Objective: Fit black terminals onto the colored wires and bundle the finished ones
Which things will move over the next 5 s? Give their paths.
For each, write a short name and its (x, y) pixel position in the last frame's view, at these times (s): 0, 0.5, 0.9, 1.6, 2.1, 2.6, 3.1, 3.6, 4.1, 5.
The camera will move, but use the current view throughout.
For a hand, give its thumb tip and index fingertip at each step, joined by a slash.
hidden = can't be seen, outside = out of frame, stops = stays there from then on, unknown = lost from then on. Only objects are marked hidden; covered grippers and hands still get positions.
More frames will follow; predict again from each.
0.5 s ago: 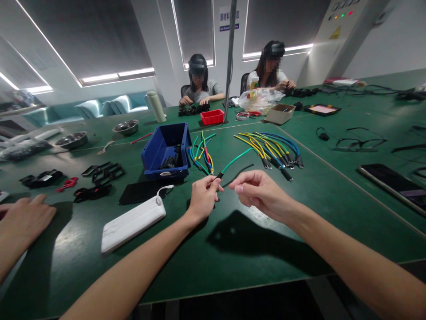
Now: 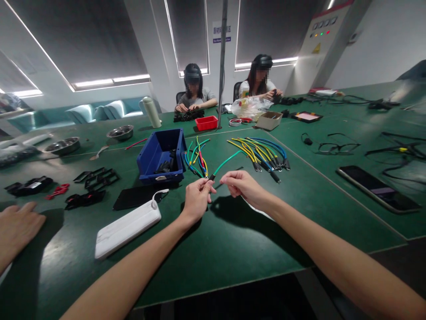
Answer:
yellow-green wire with black terminal: (225, 162) (234, 163) (238, 166) (235, 150) (241, 144) (243, 147) (244, 147) (247, 149) (249, 150) (255, 155)
left hand: (214, 181)/(216, 187) (219, 184)/(219, 191) (219, 185)/(219, 194) (219, 189)/(221, 197) (218, 189)/(218, 199) (217, 189)/(218, 198) (219, 188)/(219, 200) (221, 189)/(220, 199) (221, 185)/(221, 195) (218, 186)/(219, 198)
right hand: (221, 180)/(223, 186) (217, 183)/(213, 177) (218, 184)/(215, 182) (220, 176)/(223, 178) stops

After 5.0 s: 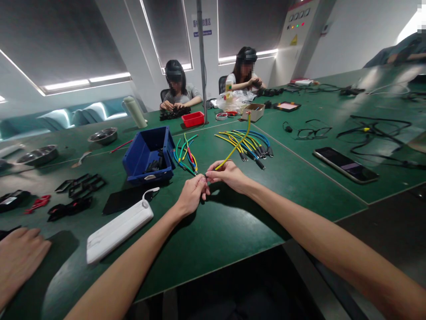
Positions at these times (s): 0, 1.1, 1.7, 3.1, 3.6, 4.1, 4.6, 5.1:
yellow-green wire with black terminal: (238, 145) (232, 136) (225, 135) (220, 131) (217, 131) (218, 131) (224, 127) (227, 128)
left hand: (206, 178)/(208, 190) (208, 180)/(211, 188) (209, 182)/(212, 175) (210, 190)/(217, 186) (207, 188)/(213, 183) (201, 180)/(202, 175) (198, 178)/(197, 170) (199, 180)/(198, 171)
right hand: (207, 175)/(209, 173) (208, 173)/(211, 163) (212, 170)/(213, 158) (222, 161)/(222, 154) (219, 162)/(219, 155) (221, 161)/(220, 152) (226, 156)/(225, 149) (228, 153)/(228, 149)

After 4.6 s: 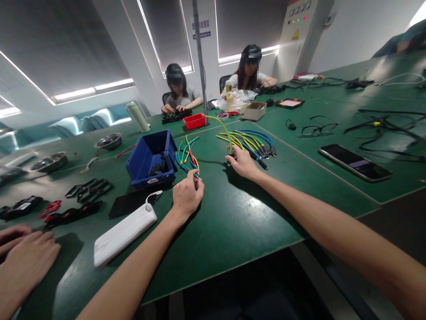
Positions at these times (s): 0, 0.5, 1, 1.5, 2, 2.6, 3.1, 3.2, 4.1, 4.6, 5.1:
yellow-green wire with black terminal: (225, 128) (228, 130) (230, 131) (234, 131) (234, 134) (237, 136) (238, 135) (239, 136) (241, 137) stops
left hand: (200, 181)/(199, 172) (201, 183)/(200, 173) (202, 183)/(199, 172) (202, 183)/(200, 172) (202, 184)/(201, 174) (202, 184)/(202, 176) (203, 184)/(204, 182) (203, 184)/(204, 182) stops
right hand: (227, 157)/(226, 150) (230, 155)/(230, 150) (231, 154)/(233, 152) (234, 153)/(236, 153) (234, 154)/(237, 154) (236, 154)/(239, 154) (237, 153)/(240, 153) (237, 154)/(241, 154) (242, 153)/(244, 154) (245, 153)/(244, 154) (247, 155)/(246, 155)

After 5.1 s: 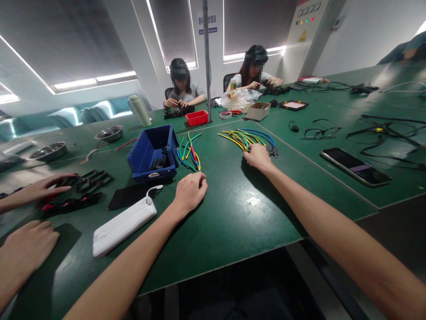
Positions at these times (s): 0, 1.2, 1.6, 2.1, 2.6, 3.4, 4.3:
right hand: (248, 154)/(247, 155) (248, 151)/(251, 150) (243, 153)/(253, 145) (242, 152)/(254, 141) (242, 154)/(247, 148) (246, 146)/(261, 142) (249, 147)/(258, 142)

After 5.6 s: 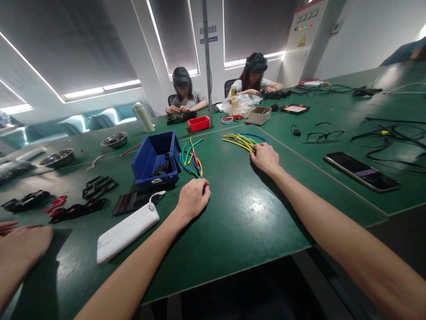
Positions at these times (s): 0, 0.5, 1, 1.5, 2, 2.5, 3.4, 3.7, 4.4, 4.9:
left hand: (208, 188)/(209, 189) (199, 179)/(200, 177) (170, 168)/(165, 168) (171, 169)/(167, 178) (170, 169)/(166, 175) (170, 169)/(168, 174) stops
right hand: (251, 153)/(254, 150) (250, 153)/(255, 149) (250, 153)/(255, 150) (249, 153)/(255, 150) (249, 154)/(254, 149) (248, 154)/(254, 149) (248, 154)/(255, 149) (249, 153)/(255, 149) (234, 158)/(236, 151) (224, 167)/(224, 161)

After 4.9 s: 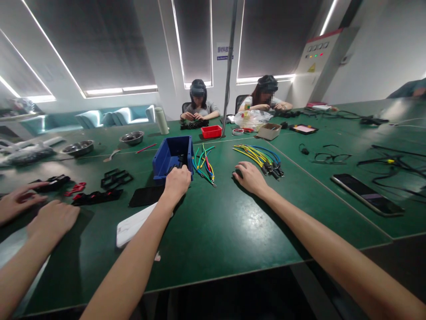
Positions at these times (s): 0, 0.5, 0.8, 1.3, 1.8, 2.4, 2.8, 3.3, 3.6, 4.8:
right hand: (235, 175)/(235, 169) (221, 174)/(222, 169) (214, 172)/(216, 165) (212, 180)/(210, 167) (214, 180)/(215, 174) (223, 174)/(223, 174) (224, 174)/(222, 169) (227, 173)/(226, 172) (229, 171)/(228, 170) (221, 171)/(223, 174)

